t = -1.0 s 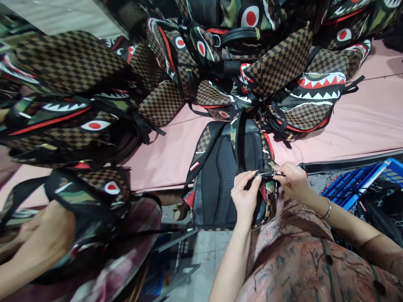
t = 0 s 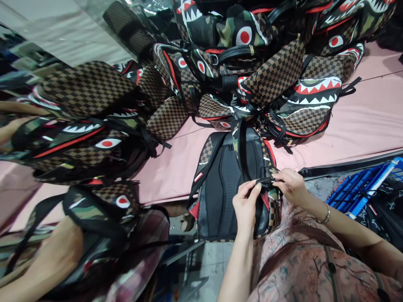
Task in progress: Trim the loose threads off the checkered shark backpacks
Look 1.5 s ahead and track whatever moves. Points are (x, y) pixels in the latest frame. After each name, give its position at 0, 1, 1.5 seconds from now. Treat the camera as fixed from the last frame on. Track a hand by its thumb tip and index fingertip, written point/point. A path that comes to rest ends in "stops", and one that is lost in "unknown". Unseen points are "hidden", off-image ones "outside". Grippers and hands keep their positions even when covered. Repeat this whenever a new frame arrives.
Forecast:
checkered shark backpack: (234, 183) (227, 193) (229, 188)
thread snips with red handle: (276, 179) (254, 188) (252, 192)
left hand: (258, 187)/(257, 182) (252, 198)/(253, 190) (245, 198)/(247, 191)
right hand: (275, 182)/(271, 179) (256, 192)/(252, 190) (248, 198)/(244, 193)

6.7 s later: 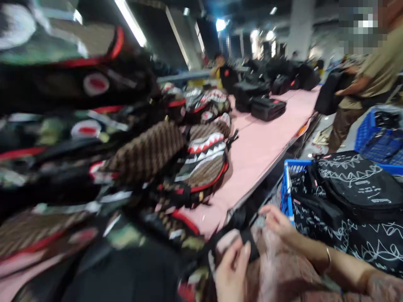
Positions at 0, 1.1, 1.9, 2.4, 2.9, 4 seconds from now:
checkered shark backpack: (135, 264) outside outside outside outside outside
thread snips with red handle: hidden (258, 230) (250, 222) (247, 244) (249, 241) (251, 238)
left hand: (249, 245)/(245, 244) (244, 255)/(244, 247) (241, 263)/(242, 253) (231, 269)/(231, 259) (233, 266)/(233, 256) (238, 263)/(238, 253)
right hand: (263, 224)/(260, 220) (257, 236)/(255, 235) (246, 228)/(245, 231) (253, 248)/(248, 243) (255, 245)/(250, 239) (256, 242)/(251, 236)

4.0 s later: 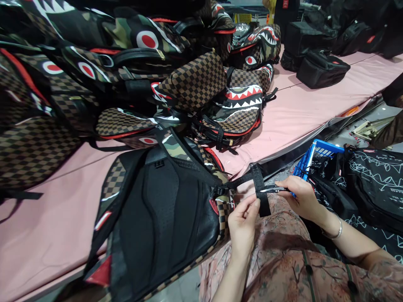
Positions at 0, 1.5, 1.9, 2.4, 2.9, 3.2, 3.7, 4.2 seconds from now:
checkered shark backpack: (165, 218) (149, 228) (161, 237) (172, 222) (169, 205) (191, 203) (208, 201) (193, 207)
thread snips with red handle: (275, 190) (234, 192) (222, 176) (210, 159) (198, 152) (204, 149) (212, 144) (219, 140)
left hand: (259, 202)/(258, 195) (185, 252)/(209, 263) (95, 267)/(96, 261) (103, 252)/(104, 264) (81, 243)/(106, 232) outside (189, 150)/(187, 149) (176, 148)/(183, 154)
right hand: (279, 194)/(274, 187) (227, 200)/(228, 196) (216, 221)/(220, 228) (203, 166)/(201, 166) (168, 163)/(159, 133) (217, 172)/(213, 151) (218, 173)/(211, 154) (220, 146)/(217, 136)

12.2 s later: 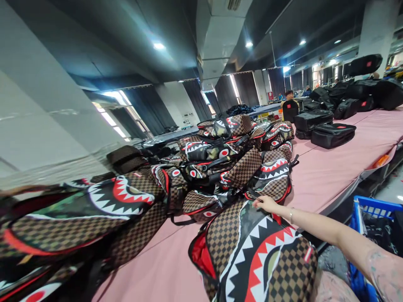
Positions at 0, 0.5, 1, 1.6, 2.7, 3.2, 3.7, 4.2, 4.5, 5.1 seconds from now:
checkered shark backpack: (255, 256) (258, 267) (251, 266) (256, 247) (256, 244) (258, 243) (261, 236) stops
thread snips with red handle: hidden (306, 217) (292, 216) (320, 241) (317, 238) (313, 240) (310, 227) (307, 230) (305, 232) (302, 231)
right hand: (256, 205)/(253, 206) (298, 219)/(295, 218) (287, 218)/(285, 220) (319, 241)/(319, 245) (317, 242)/(318, 243) (315, 245)/(313, 244) (311, 227)/(307, 226) (310, 230)/(305, 229) (308, 230)/(304, 230) (306, 229)/(302, 231)

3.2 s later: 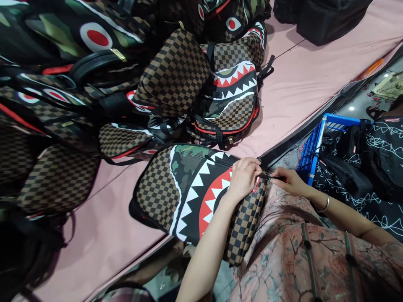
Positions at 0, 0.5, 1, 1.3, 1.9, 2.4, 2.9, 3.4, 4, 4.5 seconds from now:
checkered shark backpack: (198, 200) (199, 197) (197, 198) (197, 197) (197, 195) (194, 196) (191, 199) (188, 207) (179, 220) (172, 226)
thread snips with red handle: (272, 177) (271, 163) (267, 166) (264, 168) (262, 169) (258, 172) (257, 176) (266, 183) (270, 198) (276, 180)
left hand: (259, 170)/(259, 173) (289, 216)/(298, 208) (251, 201)/(250, 192) (252, 195)/(253, 190) (251, 197)/(253, 193) (251, 198)/(252, 194) (251, 199)/(252, 195) (249, 199)/(251, 196) (251, 202)/(252, 198) (262, 212)/(266, 203)
right hand: (273, 182)/(272, 180) (272, 164)/(268, 161) (271, 166)/(265, 165) (268, 167)/(264, 166) (266, 168)/(262, 168) (264, 171)/(259, 174) (262, 173)/(258, 179) (270, 186)/(265, 184) (267, 203)/(267, 198) (269, 185)/(269, 181)

